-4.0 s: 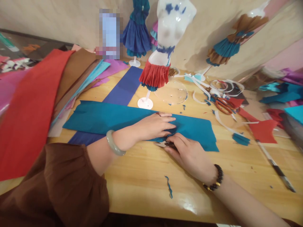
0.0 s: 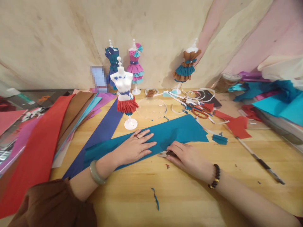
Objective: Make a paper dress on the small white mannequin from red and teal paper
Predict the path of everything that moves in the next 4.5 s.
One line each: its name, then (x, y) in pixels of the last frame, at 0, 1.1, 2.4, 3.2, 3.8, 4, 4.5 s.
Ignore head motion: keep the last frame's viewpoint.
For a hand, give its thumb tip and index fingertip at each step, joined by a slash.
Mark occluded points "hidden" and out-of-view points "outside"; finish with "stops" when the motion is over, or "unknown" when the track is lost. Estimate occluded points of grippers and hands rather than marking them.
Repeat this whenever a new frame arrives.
small black thread snips: (169, 154) (164, 155) (161, 156) (167, 155) (160, 156) stops
right hand: (167, 155)/(167, 153) (163, 158)/(163, 155) (159, 158)/(160, 155) (166, 157)/(166, 155) (157, 159)/(158, 155) stops

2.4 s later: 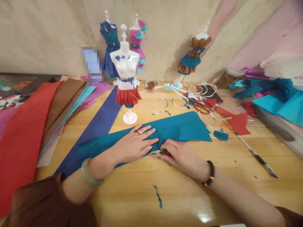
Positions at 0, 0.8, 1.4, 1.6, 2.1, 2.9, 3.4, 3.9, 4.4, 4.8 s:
small black thread snips: (162, 153) (169, 151) (162, 153) (162, 152) (163, 152) (159, 153) (158, 155) (156, 154) (157, 155) (158, 157)
right hand: (161, 155)/(162, 152) (168, 153)/(168, 151) (159, 155)/(160, 152) (160, 156)/(161, 153) (160, 155)/(161, 153) (155, 157)/(158, 153) stops

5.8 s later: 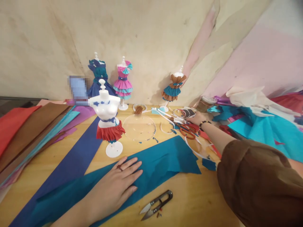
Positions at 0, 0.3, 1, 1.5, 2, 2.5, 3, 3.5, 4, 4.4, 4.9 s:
right hand: (187, 113)/(189, 112) (184, 117)/(191, 114) (202, 118)/(203, 116) (196, 122)/(195, 119) (198, 125)/(195, 119) (201, 122)/(202, 118) (198, 126)/(196, 120) (199, 125)/(196, 122) (202, 122)/(196, 118) (187, 137)/(179, 134) (163, 213)/(155, 207)

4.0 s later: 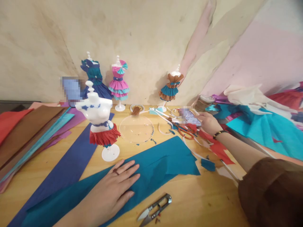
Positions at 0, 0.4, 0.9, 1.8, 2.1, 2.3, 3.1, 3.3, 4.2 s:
small black thread snips: (155, 209) (155, 209) (155, 213) (152, 205) (162, 197) (165, 192) (165, 186) (165, 184) (158, 191)
left hand: (132, 191)/(143, 177) (133, 191)/(142, 177) (133, 190)/(140, 173) (129, 179)/(133, 176) (128, 180)/(135, 171) (127, 180)/(135, 171) (127, 178)/(135, 168) stops
right hand: (200, 121)/(194, 118) (185, 139)/(177, 135) (161, 220)/(154, 213) (148, 218)/(149, 203) (157, 208)/(161, 198) (160, 201)/(164, 194) (160, 195)/(158, 185) (160, 192)/(156, 180) (153, 199)/(153, 187)

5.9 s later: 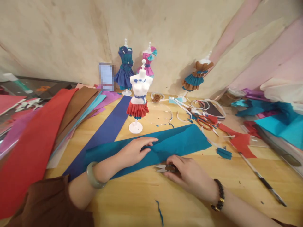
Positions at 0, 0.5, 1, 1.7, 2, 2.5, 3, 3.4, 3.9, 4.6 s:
small black thread snips: (168, 168) (166, 165) (158, 167) (156, 166) (155, 167) (152, 168) (150, 168) (150, 169) (148, 170) (147, 170)
left hand: (149, 149)/(158, 140) (149, 149)/(158, 140) (151, 152)/(157, 140) (152, 158)/(154, 142) stops
right hand: (166, 171)/(167, 168) (163, 167)/(164, 164) (155, 171)/(157, 166) (152, 170)/(154, 167) (151, 171)/(153, 168) (148, 172)/(151, 167) (147, 171)/(149, 168) (146, 172)/(149, 169) (143, 173)/(147, 170) (142, 174)/(146, 170)

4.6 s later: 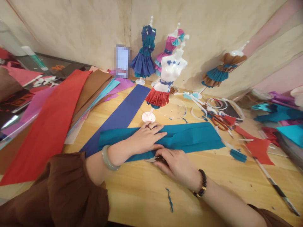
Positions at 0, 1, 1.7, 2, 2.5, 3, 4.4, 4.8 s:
small black thread snips: (158, 159) (156, 159) (155, 160) (153, 160) (151, 160) (150, 160) (146, 162) (146, 161)
left hand: (163, 147)/(166, 133) (163, 146)/(165, 133) (164, 147)/(165, 133) (164, 147)/(166, 134) (164, 147)/(166, 133) (164, 147)/(166, 134) (164, 145)/(166, 131) (134, 141)/(141, 134)
right hand: (154, 161)/(157, 159) (151, 162)/(154, 159) (150, 163)/(153, 160) (149, 164)/(151, 159) (147, 163)/(151, 160) (146, 163)/(149, 161) (142, 165)/(146, 160) (142, 165)/(145, 160)

